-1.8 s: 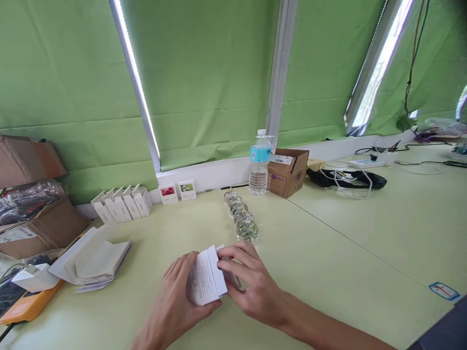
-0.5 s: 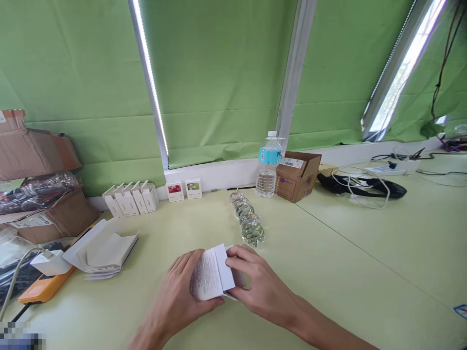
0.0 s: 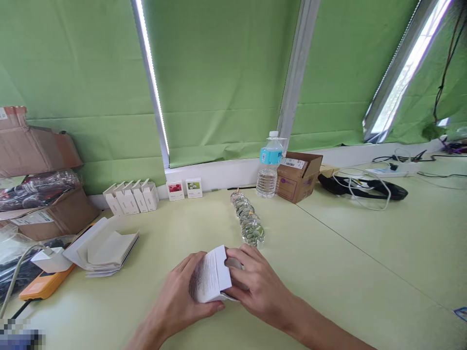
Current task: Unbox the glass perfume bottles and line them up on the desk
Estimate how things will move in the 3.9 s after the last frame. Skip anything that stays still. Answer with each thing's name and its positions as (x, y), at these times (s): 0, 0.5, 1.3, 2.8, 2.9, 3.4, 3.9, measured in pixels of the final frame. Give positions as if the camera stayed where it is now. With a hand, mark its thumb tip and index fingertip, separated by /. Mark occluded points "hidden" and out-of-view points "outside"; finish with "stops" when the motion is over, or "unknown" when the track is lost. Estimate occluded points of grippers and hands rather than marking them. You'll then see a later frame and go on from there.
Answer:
white perfume box with printed text: (211, 275) (220, 288) (220, 289) (168, 282) (168, 282) (164, 282) (159, 279)
white cardboard insert: hidden hidden hidden (218, 280) (217, 279) (215, 275) (209, 273)
left hand: (215, 304)/(212, 259) (223, 324)/(222, 269) (225, 321)/(222, 273) (219, 313)/(216, 263) (218, 311)/(215, 263) (214, 306)/(211, 262) (211, 303)/(206, 259)
right hand: (225, 285)/(224, 284) (228, 298)/(233, 302) (227, 297)/(232, 302) (225, 288)/(225, 285) (225, 284)/(225, 283) (222, 286)/(227, 283) (230, 273)/(225, 274)

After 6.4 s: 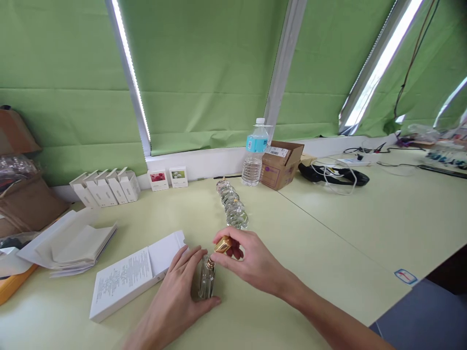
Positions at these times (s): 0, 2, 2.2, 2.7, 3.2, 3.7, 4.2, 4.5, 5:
glass perfume bottle: (207, 277) (192, 262) (186, 258) (201, 260) (210, 242) (228, 235) (253, 236) (254, 230) (248, 230)
gold perfume cap: (224, 244) (216, 269) (212, 271) stops
left hand: (211, 298)/(207, 254) (193, 270)/(192, 254) (188, 264)/(186, 249) (198, 268)/(204, 252) (196, 262)/(190, 237) (194, 267)/(195, 253) (193, 266)/(196, 255) (192, 262)/(196, 253) (194, 263)/(199, 258)
right hand: (215, 255)/(215, 248) (223, 273)/(227, 277) (220, 280)/(217, 274) (211, 266)/(201, 247) (218, 246)/(214, 236) (236, 239)/(232, 225) (264, 244)/(260, 228) (260, 236)/(260, 223) (257, 235)/(258, 223)

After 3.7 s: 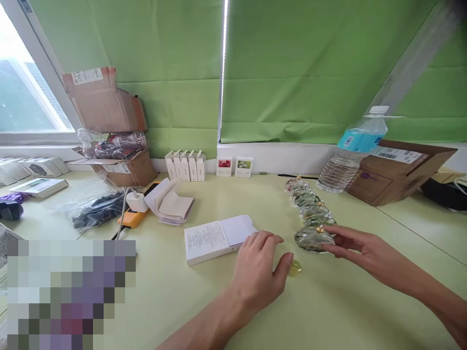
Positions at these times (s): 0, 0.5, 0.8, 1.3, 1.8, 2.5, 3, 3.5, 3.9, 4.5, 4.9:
glass perfume bottle: (314, 239) (346, 251) (349, 245) (342, 242) (335, 241) (345, 243) stops
gold perfume cap: (295, 267) (295, 267) (295, 267) (295, 267) (295, 267) (311, 262) (341, 256) (347, 256) stops
small gold spray nozzle piece: hidden hidden hidden hidden hidden hidden (308, 271) (314, 272) (356, 267) stops
left hand: (291, 258)/(288, 244) (287, 256)/(284, 247) (283, 251)/(280, 245) (286, 253)/(283, 251) (289, 252)/(284, 253) (289, 247)/(283, 252) (293, 249)/(285, 254) (292, 251)/(285, 255) (295, 252)/(286, 257) (293, 258)/(285, 260) (293, 258)/(286, 263)
right hand: (328, 247)/(317, 230) (363, 266)/(353, 245) (360, 255)/(355, 239) (361, 252)/(353, 239) (353, 251)/(347, 233) (311, 264)/(303, 257) (339, 261)/(341, 267) (309, 273)/(305, 277) (361, 272)/(347, 265) (373, 268)/(364, 259) (361, 270)/(347, 270)

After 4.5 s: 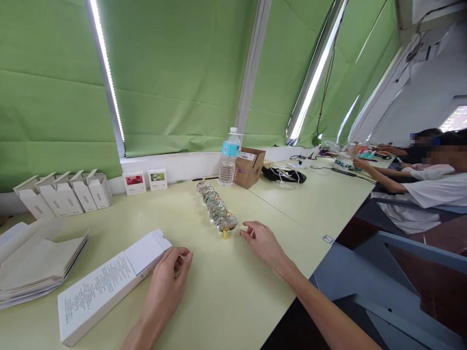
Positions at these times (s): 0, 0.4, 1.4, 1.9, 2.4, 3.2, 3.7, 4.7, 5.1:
white perfume box with printed text: (96, 295) (96, 295) (96, 295) (100, 286) (129, 266) (129, 278) (129, 278) (129, 278) (124, 276)
white cardboard insert: (145, 251) (145, 251) (145, 251) (146, 252) (163, 230) (146, 223) (142, 221) (26, 251) (29, 248)
left hand: (193, 254)/(192, 259) (194, 255)/(193, 261) (192, 257)/(193, 261) (135, 284)/(126, 248) (155, 263)/(144, 238) (120, 231)/(130, 222) (101, 227)/(108, 224) outside outside
right hand: (244, 231)/(241, 227) (240, 236)/(234, 240) (235, 235)/(232, 235) (208, 246)/(205, 247) (174, 223)/(180, 225) (165, 221)/(161, 225) (174, 222)/(170, 221) (165, 233)/(158, 233) (154, 261)/(144, 258)

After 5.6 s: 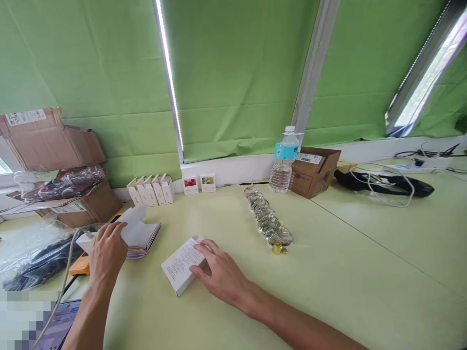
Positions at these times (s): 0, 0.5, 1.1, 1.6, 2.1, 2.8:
white perfume box with printed text: (184, 264) (195, 238) (183, 222) (169, 206) (168, 187) (169, 187)
left hand: (119, 235)/(128, 223) (179, 230)/(176, 221) (191, 236)/(187, 234) (172, 224)/(176, 225) (169, 223)/(175, 227) (180, 233)/(181, 232)
right hand: (194, 268)/(193, 250) (209, 238)/(202, 225) (193, 249)/(189, 229) (178, 212)/(180, 209) (173, 199)/(177, 196) (214, 273)/(209, 269)

